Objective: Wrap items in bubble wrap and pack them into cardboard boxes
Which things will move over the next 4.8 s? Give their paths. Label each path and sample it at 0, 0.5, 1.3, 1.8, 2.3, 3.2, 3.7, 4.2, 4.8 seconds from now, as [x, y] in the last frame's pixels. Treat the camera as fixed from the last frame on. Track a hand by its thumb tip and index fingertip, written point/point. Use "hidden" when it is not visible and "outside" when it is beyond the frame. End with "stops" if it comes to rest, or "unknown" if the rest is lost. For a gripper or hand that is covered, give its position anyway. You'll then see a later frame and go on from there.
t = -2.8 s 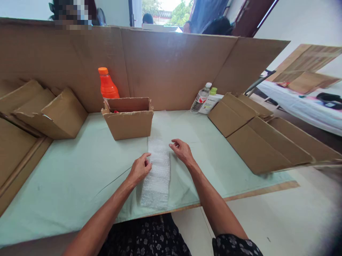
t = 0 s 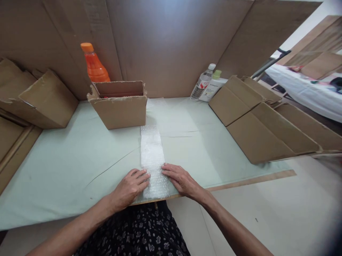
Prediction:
bubble wrap strip: [153, 161] [153, 146] [153, 148] [154, 146] [155, 156] [151, 159] [140, 172] [157, 134] [123, 111]
left hand: [142, 186]/[150, 187] [145, 155]/[146, 159] [145, 158]/[147, 149] [143, 170]/[151, 155] [145, 166]/[148, 158] [140, 168]/[136, 156] [138, 175]/[130, 155] [105, 107]/[108, 90] [106, 118]/[112, 114]
right hand: [171, 177]/[161, 173] [171, 172]/[163, 166] [163, 169]/[156, 165] [161, 161]/[153, 159] [163, 171]/[162, 161] [154, 170]/[149, 164] [141, 176]/[142, 160] [155, 128]/[155, 126] [126, 107]/[125, 109]

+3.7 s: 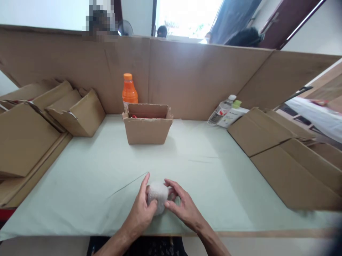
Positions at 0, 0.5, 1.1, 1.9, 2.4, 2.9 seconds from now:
cardboard box with red snack packets: [148, 124] [148, 124] [149, 124] [149, 124] [153, 140] [229, 146]
bubble wrap strip: [158, 196] [181, 159] [146, 130] [151, 140] [154, 147] hidden
left hand: [157, 201]/[148, 175] [136, 126]/[142, 113] [133, 135]/[140, 133] [130, 134]/[125, 128] [135, 151]/[132, 147] [202, 142]/[200, 137]
right hand: [162, 203]/[162, 184] [182, 153]/[180, 151] [151, 127]/[150, 129] [168, 134]/[168, 128] [172, 155]/[172, 154] [234, 169]/[240, 165]

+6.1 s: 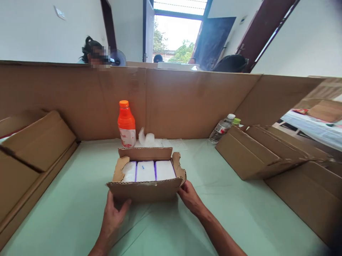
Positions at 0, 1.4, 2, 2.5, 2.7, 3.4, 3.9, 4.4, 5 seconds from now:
bubble wrap strip: hidden [204, 204] [204, 204] [179, 234] outside outside [149, 247] [149, 240] [154, 199]
left hand: [128, 197]/[118, 185] [127, 157]/[122, 146] [107, 176]/[119, 169] [127, 253]/[127, 233] [115, 250]/[113, 229] outside/[115, 244] [127, 245]/[133, 223] [119, 253]/[116, 232] [111, 213]/[122, 200]
right hand: [173, 181]/[167, 174] [172, 193]/[173, 174] [163, 186]/[165, 170] [166, 238]/[164, 218] [166, 254]/[160, 234] [177, 236]/[176, 220] [164, 234]/[160, 214] [184, 223]/[183, 213] [193, 198]/[184, 179]

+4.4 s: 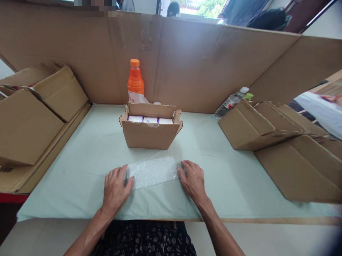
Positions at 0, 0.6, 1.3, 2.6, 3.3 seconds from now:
cardboard box with white and purple packs: [151, 127] [151, 127] [151, 127] [177, 151] [311, 188]
bubble wrap strip: [153, 172] [162, 135] [154, 120] [175, 147] [175, 147]
left hand: [131, 176]/[129, 166] [131, 140]/[138, 136] unknown
right hand: [179, 168]/[180, 163] [192, 140]/[187, 129] [175, 118]/[172, 121] [200, 171]/[203, 160] [279, 213]/[303, 216]

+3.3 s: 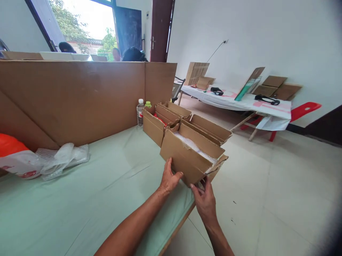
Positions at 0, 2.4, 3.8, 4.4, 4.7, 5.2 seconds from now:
cardboard box with white and purple packs: [191, 154] [177, 146] stops
cardboard box with white carton: hidden outside [12, 230] [41, 194] [32, 195] [22, 192]
bubble wrap strip: hidden [57, 154] [57, 154] [67, 142] [103, 182] [87, 194]
left hand: [183, 175]/[173, 159] outside outside [8, 242]/[6, 237] [6, 245]/[5, 243] [13, 226]/[4, 220]
right hand: [192, 183]/[203, 172] outside/[32, 252] [60, 188]/[58, 198] [72, 139]/[67, 139] [116, 181]/[106, 179] [81, 187]/[70, 175]

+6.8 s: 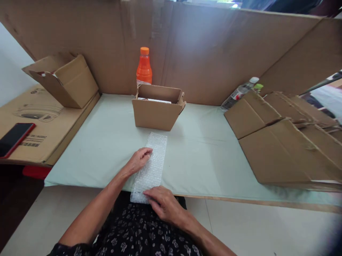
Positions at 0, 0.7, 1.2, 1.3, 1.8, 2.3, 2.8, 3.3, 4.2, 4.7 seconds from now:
bubble wrap strip: [150, 167] [148, 177] [151, 163] [153, 159] [152, 157] [150, 157] [149, 160] [143, 172] [185, 85] hidden
left hand: [149, 155]/[154, 152] [145, 180]/[150, 180] [135, 166]/[145, 168] [132, 163]/[140, 160] [143, 177]/[143, 165] [143, 168]/[145, 161] [141, 166]/[141, 160] [143, 173]/[144, 166] [145, 109]/[147, 92] [144, 107]/[150, 97]
right hand: [149, 203]/[140, 195] [169, 143]/[166, 135] [154, 179]/[151, 176] [158, 170]/[158, 164] [157, 183]/[154, 173] [158, 175]/[154, 168] [154, 175]/[151, 166] [152, 173]/[151, 167] [193, 85]/[191, 84] [177, 102]/[181, 102]

